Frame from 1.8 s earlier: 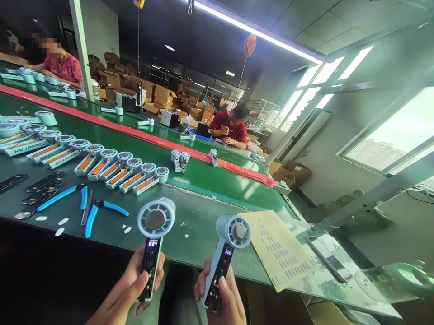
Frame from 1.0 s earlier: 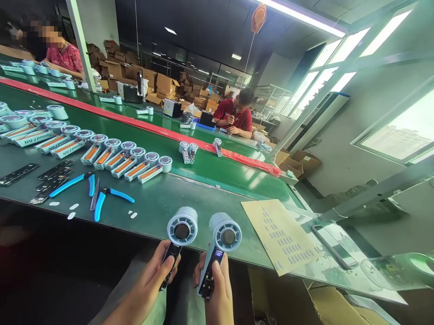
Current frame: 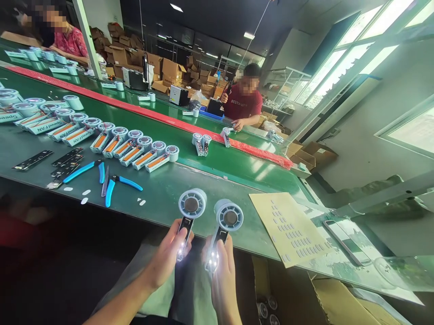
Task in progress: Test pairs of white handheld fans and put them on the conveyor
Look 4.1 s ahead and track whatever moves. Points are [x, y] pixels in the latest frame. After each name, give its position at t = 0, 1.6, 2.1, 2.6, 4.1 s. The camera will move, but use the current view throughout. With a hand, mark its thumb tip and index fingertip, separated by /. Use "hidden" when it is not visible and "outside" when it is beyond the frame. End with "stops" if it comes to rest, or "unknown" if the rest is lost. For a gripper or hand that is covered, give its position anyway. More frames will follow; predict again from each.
white handheld fan: [187, 220] [237, 142] stops
white handheld fan: [222, 231] [244, 142] stops
white handheld fan: [198, 144] [198, 144] [198, 144] [211, 132] [182, 228]
white handheld fan: [205, 144] [205, 144] [205, 144] [219, 138] [206, 232]
right hand: [221, 239]/[217, 232] [235, 145]/[236, 146] [234, 141]/[239, 139] [215, 150]/[215, 153] [206, 246]/[205, 237]

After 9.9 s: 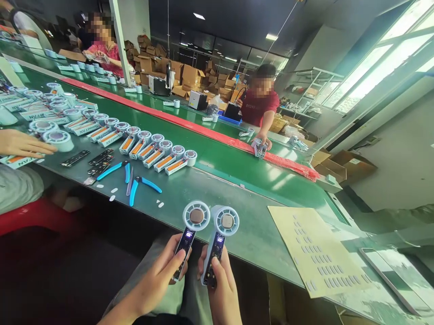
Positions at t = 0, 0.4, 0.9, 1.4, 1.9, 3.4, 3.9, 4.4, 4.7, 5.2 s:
white handheld fan: [189, 236] [189, 240] [188, 242] [187, 237] [191, 227] [243, 157] [246, 143] [252, 138] stops
white handheld fan: [219, 240] [220, 242] [220, 245] [222, 242] [232, 235] [252, 155] [253, 144] [258, 141] stops
left hand: [184, 248]/[188, 238] [184, 250]/[191, 243] [186, 249]/[191, 242] [185, 243]/[187, 252] [190, 235]/[194, 246] unknown

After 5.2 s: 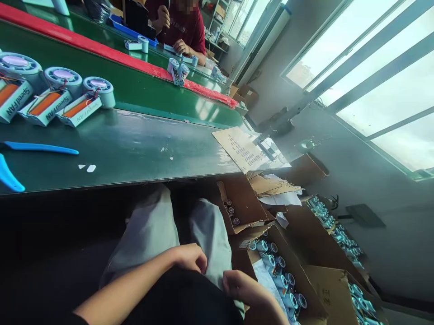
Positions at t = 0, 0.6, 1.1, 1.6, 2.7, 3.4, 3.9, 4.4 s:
left hand: [200, 279]/[204, 280] [205, 241]/[207, 243] [210, 239]/[213, 236] [209, 237]/[212, 239] [171, 237]/[163, 246] [167, 208]/[165, 201] [165, 213]/[162, 218] [166, 227]/[162, 215]
right hand: [234, 296]/[228, 294] [225, 235]/[221, 235] [226, 238]/[220, 236] [223, 202]/[217, 202] [225, 215]/[225, 214] [208, 217]/[205, 215] [203, 214]/[200, 211] [207, 221]/[208, 220]

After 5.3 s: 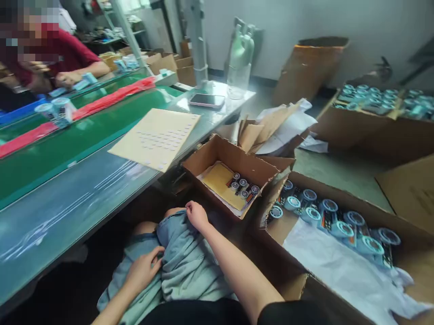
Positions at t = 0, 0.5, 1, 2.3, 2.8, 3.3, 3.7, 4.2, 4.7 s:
small open cardboard box with fans: [231, 176] [230, 172] [231, 176] [232, 185] hidden hidden hidden hidden hidden
left hand: [160, 259]/[165, 253] [160, 249]/[166, 246] [157, 251]/[163, 247] [159, 252]/[166, 251] unknown
right hand: [188, 208]/[186, 207] [203, 184]/[204, 181] [199, 190]/[200, 190] [228, 220]/[228, 214] [142, 187]/[140, 186] [26, 192]/[45, 191] [52, 183]/[74, 180] [49, 183]/[68, 180] [46, 184]/[67, 180]

